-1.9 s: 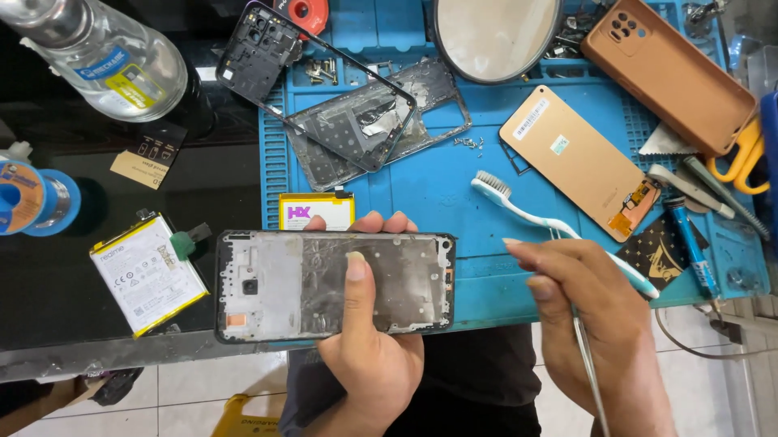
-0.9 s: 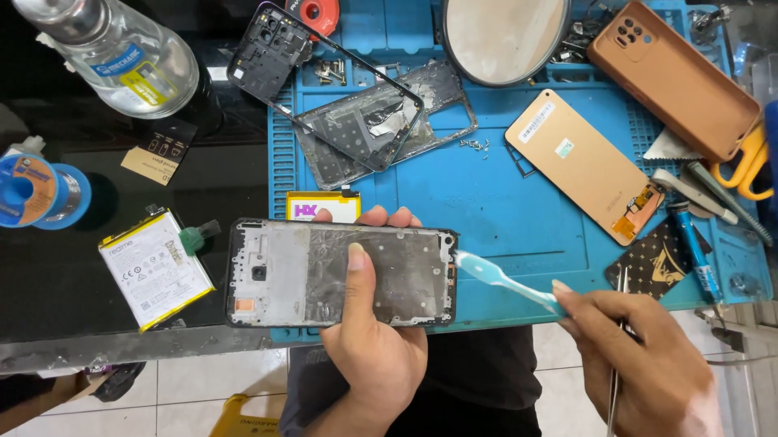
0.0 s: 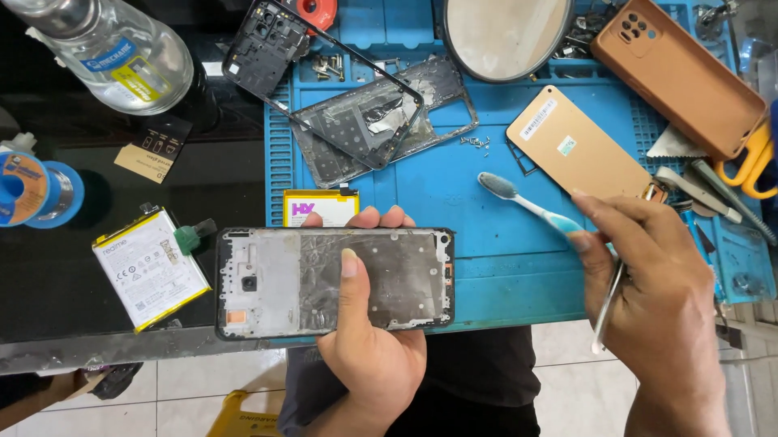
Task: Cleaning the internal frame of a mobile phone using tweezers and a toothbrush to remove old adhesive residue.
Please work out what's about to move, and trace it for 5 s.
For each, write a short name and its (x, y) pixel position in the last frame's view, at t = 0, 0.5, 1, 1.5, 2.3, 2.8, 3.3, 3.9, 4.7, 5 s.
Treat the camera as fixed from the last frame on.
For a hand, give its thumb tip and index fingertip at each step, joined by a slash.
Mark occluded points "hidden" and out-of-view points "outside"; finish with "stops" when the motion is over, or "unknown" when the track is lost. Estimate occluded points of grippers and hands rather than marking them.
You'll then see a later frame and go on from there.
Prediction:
phone internal frame with grey metal plate: (336, 283) (333, 287) (332, 290) (329, 296) (332, 291) (332, 290) (330, 288) (334, 278) (339, 280) (349, 271)
metal tweezers: (617, 279) (567, 292) (551, 241) (536, 227) (527, 229) stops
left hand: (349, 262)/(316, 222) (346, 267)/(314, 225) (346, 270)/(311, 227) (359, 270)/(313, 229) (361, 268)/(319, 224) (357, 266)/(321, 223) (355, 265)/(319, 224) (354, 261)/(324, 220) (353, 270)/(321, 224) (357, 258)/(333, 212)
right hand: (581, 232)/(582, 196) (559, 266)/(542, 230) (558, 247)/(565, 225) (531, 235)/(549, 219) (489, 272)/(482, 259) (530, 291)/(474, 255) (517, 287)/(483, 251) (513, 298)/(470, 260) (501, 272)/(511, 262) (504, 290)/(514, 277)

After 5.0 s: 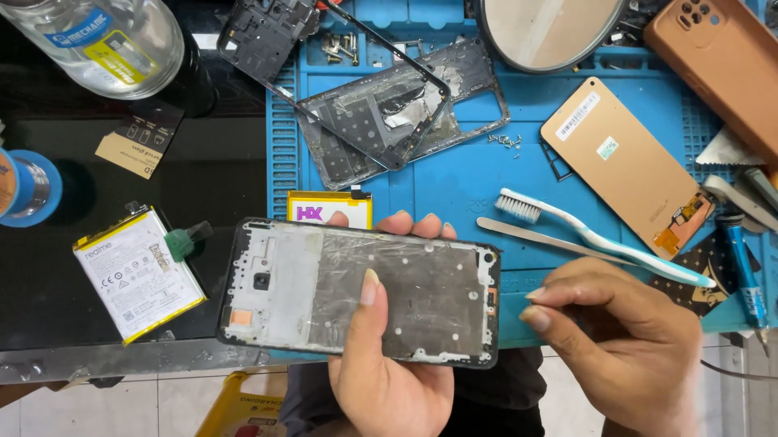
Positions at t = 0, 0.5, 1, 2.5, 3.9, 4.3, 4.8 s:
phone internal frame with grey metal plate: (359, 294) (369, 294) (371, 294) (373, 297) (376, 291) stops
left hand: (370, 282)/(341, 222) (377, 284)/(353, 222) (383, 285)/(356, 224) (387, 289)/(363, 229) (386, 280)/(363, 226) (391, 279)/(370, 225) (391, 281)/(370, 226)
right hand: (527, 311)/(539, 297) (541, 341)/(558, 314) (533, 322)/(555, 313) (549, 357)/(556, 317) (569, 308)/(537, 274) (564, 303)/(547, 274) (571, 298)/(535, 272)

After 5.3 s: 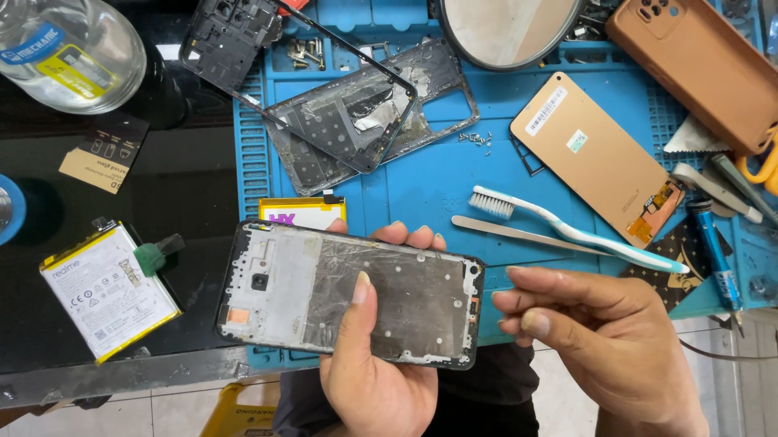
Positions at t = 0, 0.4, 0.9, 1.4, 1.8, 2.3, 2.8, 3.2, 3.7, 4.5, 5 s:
phone internal frame with grey metal plate: (350, 295) (349, 301) (353, 306) (352, 306) (360, 289) (374, 319) (401, 312) (401, 303) stops
left hand: (358, 284)/(339, 231) (360, 292)/(340, 236) (364, 298)/(342, 237) (367, 296)/(342, 236) (392, 282)/(364, 226) (388, 340)/(390, 273) (382, 369)/(250, 286) (362, 351)/(281, 274) (391, 359)/(287, 284) (401, 288)/(396, 261) (412, 306)/(407, 280)
right hand: (526, 320)/(516, 274) (522, 335)/(529, 303) (534, 335)/(536, 323) (569, 367)/(574, 348) (542, 328)/(536, 310) (506, 348)/(502, 341) (516, 327)/(502, 319) (517, 321)/(507, 313) (568, 312)/(561, 300) (528, 342)/(503, 320) (556, 335)/(545, 304)

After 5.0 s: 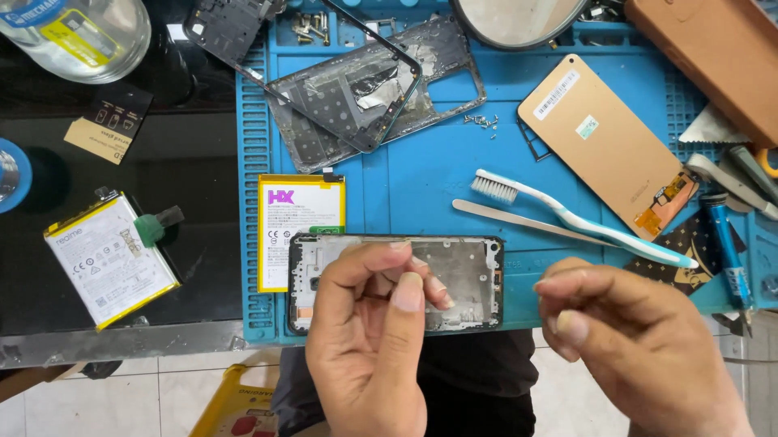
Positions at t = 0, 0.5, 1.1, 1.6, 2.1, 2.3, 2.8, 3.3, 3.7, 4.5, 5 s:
left hand: (412, 283)/(408, 257) (536, 294)/(539, 262) (531, 296)/(532, 271) (561, 346)/(543, 312) (555, 341)/(542, 311) (551, 331)/(540, 310) (542, 341)/(533, 306) (542, 351)/(535, 315) (534, 344)/(549, 320) (554, 364)/(555, 327) (545, 286)/(555, 295)
right hand: (559, 324)/(549, 293) (593, 267)/(518, 272) (627, 277)/(508, 310) (639, 329)/(510, 344) (604, 326)/(512, 332) (598, 335)/(512, 320) (587, 359)/(525, 323) (594, 365)/(529, 328) (585, 379)/(525, 324) (560, 373)/(542, 336) (541, 327)/(545, 305)

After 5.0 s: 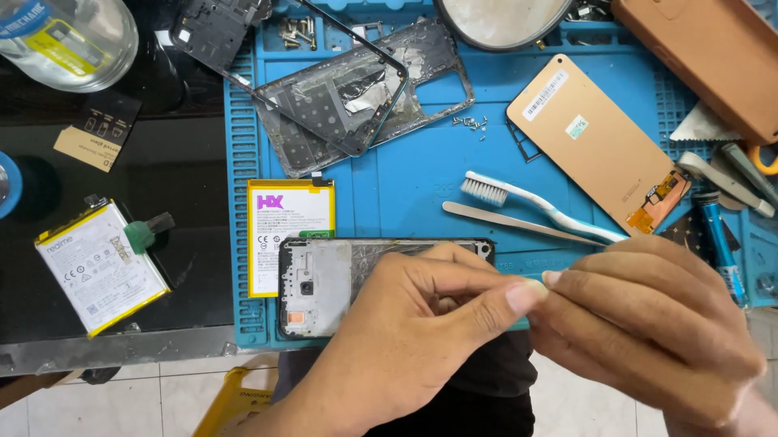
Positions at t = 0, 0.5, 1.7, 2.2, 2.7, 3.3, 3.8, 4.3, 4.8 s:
metal tweezers: (523, 225) (523, 225) (523, 225) (525, 221) (523, 228) (683, 235) (626, 258) (658, 264) (617, 259)
left hand: (531, 290)/(542, 298) (484, 285)/(482, 244) (534, 281)/(530, 271) (495, 271)/(489, 255) (485, 318)/(484, 296) (497, 350)/(500, 323) (499, 361)/(505, 333) (500, 364)/(505, 333) (512, 371)/(515, 338)
right hand: (530, 330)/(533, 308) (532, 290)/(511, 271) (536, 275)/(544, 259) (537, 237)/(534, 219) (528, 241)/(532, 221) (682, 250)/(658, 208) (623, 271)/(614, 224) (652, 284)/(653, 232) (616, 264)/(609, 224)

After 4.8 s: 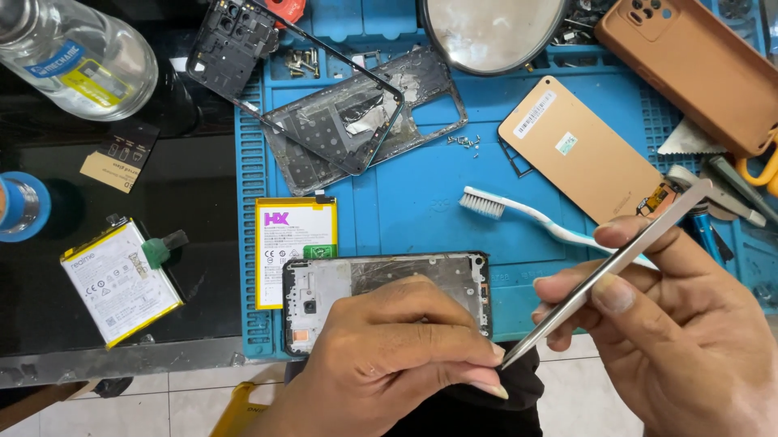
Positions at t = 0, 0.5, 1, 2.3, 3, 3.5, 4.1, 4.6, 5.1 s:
metal tweezers: (607, 272) (604, 273) (604, 279) (648, 337) (654, 337) (650, 335) (663, 385) (654, 348) (632, 339)
left hand: (498, 381)/(500, 349) (501, 378)/(500, 349) (491, 371)/(496, 326) (537, 375)/(518, 331) (532, 379)/(521, 343) (534, 380)/(519, 344) (486, 373)/(505, 360) (494, 375)/(515, 370) (497, 369)/(507, 363)
right hand: (606, 277)/(598, 238) (600, 281)/(591, 245) (600, 283)/(599, 253) (655, 329)/(684, 305) (664, 326)/(691, 305) (661, 329)/(685, 308) (721, 381)/(674, 363) (700, 342)/(729, 294) (671, 333)/(707, 303)

